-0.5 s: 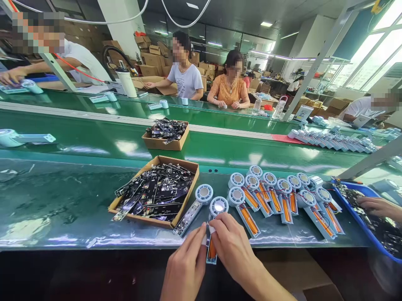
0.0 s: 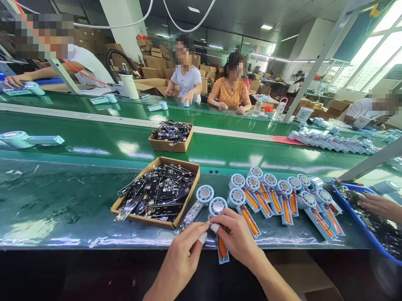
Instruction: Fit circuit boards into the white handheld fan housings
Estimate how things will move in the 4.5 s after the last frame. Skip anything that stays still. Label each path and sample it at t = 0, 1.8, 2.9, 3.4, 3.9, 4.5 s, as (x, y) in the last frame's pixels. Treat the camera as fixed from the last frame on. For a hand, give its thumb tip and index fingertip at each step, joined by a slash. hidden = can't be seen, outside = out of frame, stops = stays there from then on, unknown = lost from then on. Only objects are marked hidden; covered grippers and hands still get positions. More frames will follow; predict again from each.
pale blue handheld fan housing: (219, 226) (211, 228) (214, 225) (213, 227) (217, 220) (227, 215)
narrow black circuit board: (202, 234) (225, 257) (226, 245) (224, 240) (220, 237) (229, 226)
right hand: (213, 224)/(206, 228) (211, 242)/(221, 270) (228, 252)/(226, 229) (236, 251)/(230, 229) (227, 244)/(227, 216) (228, 237)/(229, 211)

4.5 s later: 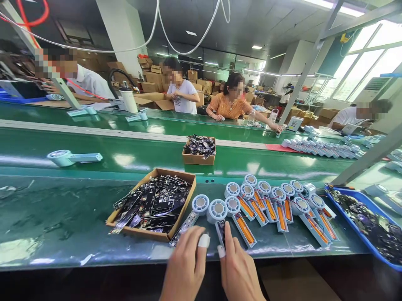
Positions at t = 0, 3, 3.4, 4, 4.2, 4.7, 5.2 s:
pale blue handheld fan housing: (220, 222) (267, 161) stops
pale blue handheld fan housing: (239, 218) (239, 218) (239, 218) (229, 218) (228, 219) (232, 222) (228, 218)
narrow black circuit board: (223, 234) hidden (269, 166) stops
small cardboard box of circuit boards: (199, 150) hidden (222, 139) stops

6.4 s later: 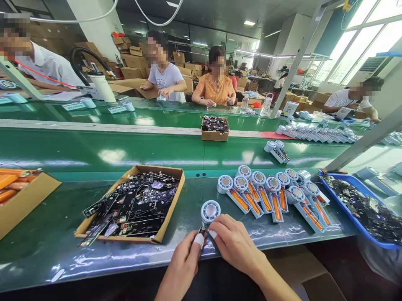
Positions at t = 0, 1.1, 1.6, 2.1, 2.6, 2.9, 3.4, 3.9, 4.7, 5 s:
narrow black circuit board: hidden (200, 240) (194, 241) (197, 238) (195, 242) (195, 247) (194, 244) (189, 245) (197, 245) (193, 245)
right hand: (218, 232)/(208, 234) (212, 230)/(205, 233) (217, 232)/(210, 235) (211, 234)/(200, 236) (213, 231)/(206, 233) (212, 229)/(206, 234) (214, 228)/(205, 231) (212, 231)/(203, 233) (210, 228)/(208, 232) (212, 230)/(205, 230)

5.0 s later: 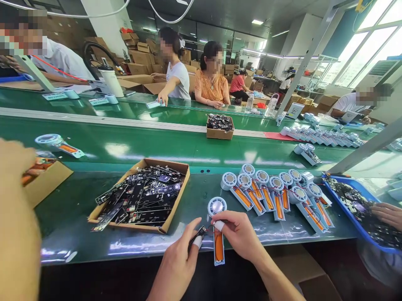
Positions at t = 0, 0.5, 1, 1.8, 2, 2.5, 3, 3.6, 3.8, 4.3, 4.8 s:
pale blue handheld fan housing: (218, 227) (217, 226) (217, 226) (219, 226) (219, 235) (207, 229) (204, 231) (203, 231) (206, 228) (208, 223) (201, 221)
narrow black circuit board: (197, 237) (198, 236) (201, 237) (232, 242) (231, 243) (234, 226) (215, 248) (213, 244) (220, 241) (218, 235) (204, 236)
left hand: (193, 239)/(203, 220) (196, 236)/(203, 228) (200, 239)/(210, 230) (213, 231)/(212, 222) (222, 238)/(223, 233) (208, 227)/(208, 220) (201, 226)/(207, 220) (204, 231)/(205, 223) (205, 228)/(206, 218) (200, 222)/(204, 214) (199, 221)/(200, 216)
right hand: (216, 223)/(209, 223) (216, 229)/(210, 233) (216, 228)/(206, 230) (219, 225)/(221, 227) (220, 247)/(221, 244) (231, 226)/(224, 220) (209, 243)/(220, 261) (214, 246)/(212, 240) (221, 247)/(219, 229) (224, 242)/(216, 221) (210, 257)/(201, 220)

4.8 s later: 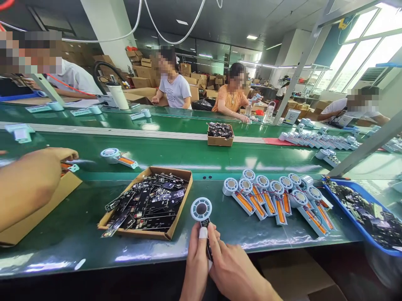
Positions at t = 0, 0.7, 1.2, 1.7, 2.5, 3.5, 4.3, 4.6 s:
pale blue handheld fan housing: (204, 226) (208, 215) (209, 217) (207, 213) (211, 210) (203, 207) stops
pale blue handheld fan housing: (237, 195) (237, 195) (237, 195) (237, 195) (237, 195) (235, 196) (233, 227) (233, 228)
narrow black circuit board: (208, 241) (211, 227) (213, 232) (211, 228) (214, 222) (192, 214) stops
narrow black circuit board: hidden hidden hidden hidden (125, 196) (219, 240) (216, 235) (219, 232)
left hand: (203, 226)/(203, 222) (208, 211)/(213, 219) (209, 215)/(207, 216) (204, 210)/(209, 210) (131, 193)/(134, 194) (224, 244)/(218, 235) (222, 236)/(221, 238) (232, 229)/(229, 235)
right hand: (214, 263)/(205, 225) (212, 239)/(209, 214) (211, 255)/(208, 221) (209, 240)/(207, 213) (220, 231)/(211, 214) (240, 200)/(237, 198) (238, 230)/(227, 229) (238, 231)/(227, 224)

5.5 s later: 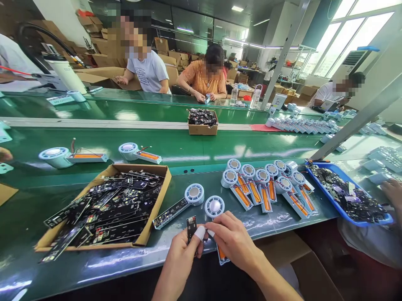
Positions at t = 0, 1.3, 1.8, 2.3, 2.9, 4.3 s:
pale blue handheld fan housing: (217, 226) (209, 219) (208, 215) (212, 221) stops
narrow black circuit board: (192, 229) hidden hidden (191, 230) (196, 233) (202, 234)
right hand: (215, 228)/(202, 228) (202, 234)/(209, 236) (205, 231)/(203, 230) (228, 223)/(220, 222) (210, 218)/(203, 218) (210, 221)/(204, 228)

